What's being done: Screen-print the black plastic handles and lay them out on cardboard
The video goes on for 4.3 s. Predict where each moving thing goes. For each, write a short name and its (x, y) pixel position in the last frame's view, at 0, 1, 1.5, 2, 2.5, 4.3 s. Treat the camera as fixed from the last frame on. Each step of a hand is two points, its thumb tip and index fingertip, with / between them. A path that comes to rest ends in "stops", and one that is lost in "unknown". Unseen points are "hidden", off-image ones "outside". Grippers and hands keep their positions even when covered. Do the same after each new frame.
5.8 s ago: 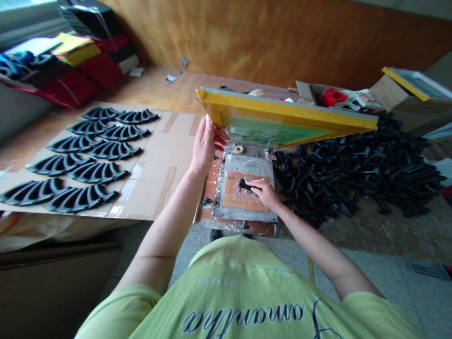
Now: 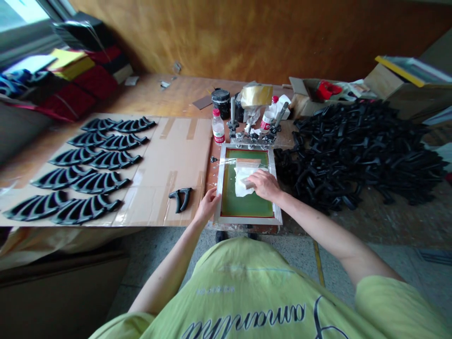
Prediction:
yellow-edged screen printing frame: hidden (269, 120) (269, 120) (269, 120) (267, 143) (264, 152)
ink-covered squeegee: (246, 176) hidden hidden hidden (257, 127) (257, 127)
black plastic handle: hidden (251, 185) (214, 193) (171, 202) stops
black plastic handle: hidden hidden (307, 180) (276, 184) (250, 186) (161, 207)
right hand: (254, 187)/(248, 188) (254, 185)/(257, 186) (294, 185)/(294, 181) (278, 187)/(273, 181) (260, 186)/(255, 184) (275, 160)/(278, 165)

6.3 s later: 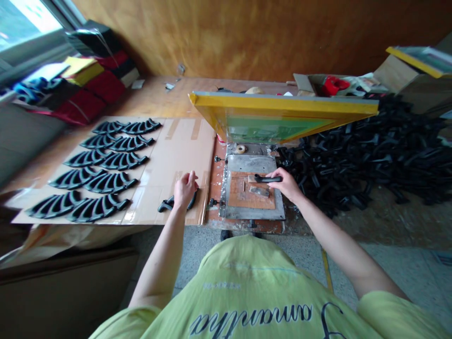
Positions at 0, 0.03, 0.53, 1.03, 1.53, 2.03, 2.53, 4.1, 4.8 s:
yellow-edged screen printing frame: (275, 118) (275, 118) (275, 118) (255, 184) (253, 182) (253, 183) (260, 170) (286, 117) (286, 117)
ink-covered squeegee: (259, 125) (259, 125) (259, 125) (259, 125) (254, 186) (253, 192) (261, 134) stops
black plastic handle: (268, 179) (264, 180) (254, 186) hidden hidden hidden hidden (163, 213) (161, 213)
black plastic handle: hidden hidden hidden hidden hidden hidden hidden (277, 184) (253, 187)
left hand: (194, 172)/(199, 180) (197, 170)/(201, 178) (201, 120)/(212, 125) unknown
right hand: (269, 183)/(272, 178) (267, 184)/(268, 180) (249, 194)/(243, 185) (280, 160)/(281, 150) (261, 190)/(256, 191) (257, 193)/(252, 191) (291, 143)/(291, 142) (280, 184)/(280, 179) (247, 196)/(242, 184)

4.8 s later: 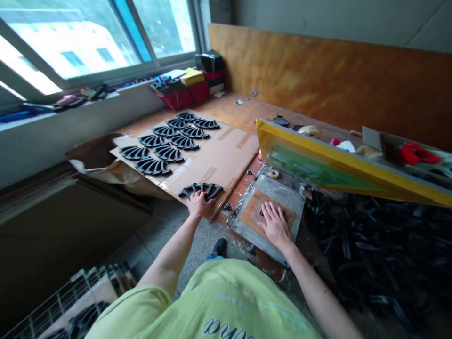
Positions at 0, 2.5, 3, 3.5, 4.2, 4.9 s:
yellow-edged screen printing frame: (332, 166) (332, 166) (332, 166) (290, 203) (271, 208) (270, 206)
ink-covered squeegee: (301, 169) (301, 169) (301, 169) (301, 169) (284, 198) (272, 196)
black plastic handle: (215, 191) (236, 128) stops
black plastic handle: (208, 190) (231, 127) stops
black plastic handle: (201, 189) (227, 126) stops
black plastic handle: (194, 190) (223, 125) stops
black plastic handle: (186, 193) (219, 125) stops
black plastic handle: (270, 214) (265, 196) (273, 210) hidden hidden hidden
left hand: (213, 198)/(206, 193) (229, 143)/(227, 137) (243, 147)/(242, 150) (251, 169)/(254, 175) (243, 201)/(244, 194) (244, 201)/(245, 194)
right hand: (260, 220)/(261, 205) (232, 195)/(231, 196) (263, 221)/(261, 214) unknown

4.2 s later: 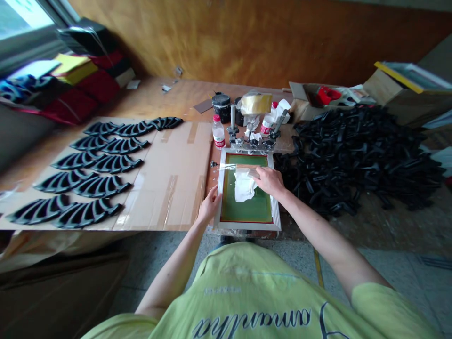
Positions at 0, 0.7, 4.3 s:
ink-covered squeegee: (254, 174) (243, 177) (245, 175)
right hand: (253, 178)/(254, 174) (249, 183)/(246, 183) (249, 182)/(248, 179)

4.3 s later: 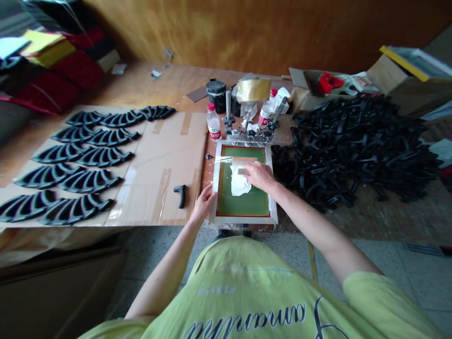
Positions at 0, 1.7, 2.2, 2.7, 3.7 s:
yellow-edged screen printing frame: (244, 182) (262, 116) (262, 116) (262, 116) (243, 182)
ink-covered squeegee: (242, 169) hidden hidden hidden (244, 184)
black plastic handle: hidden (238, 184) hidden hidden (173, 199)
left hand: (216, 193)/(214, 186) (242, 187)/(246, 195) unknown
right hand: (245, 175)/(245, 172) (244, 188)/(246, 189) (288, 180)/(291, 181) (257, 187)/(248, 182) (248, 187)/(245, 188)

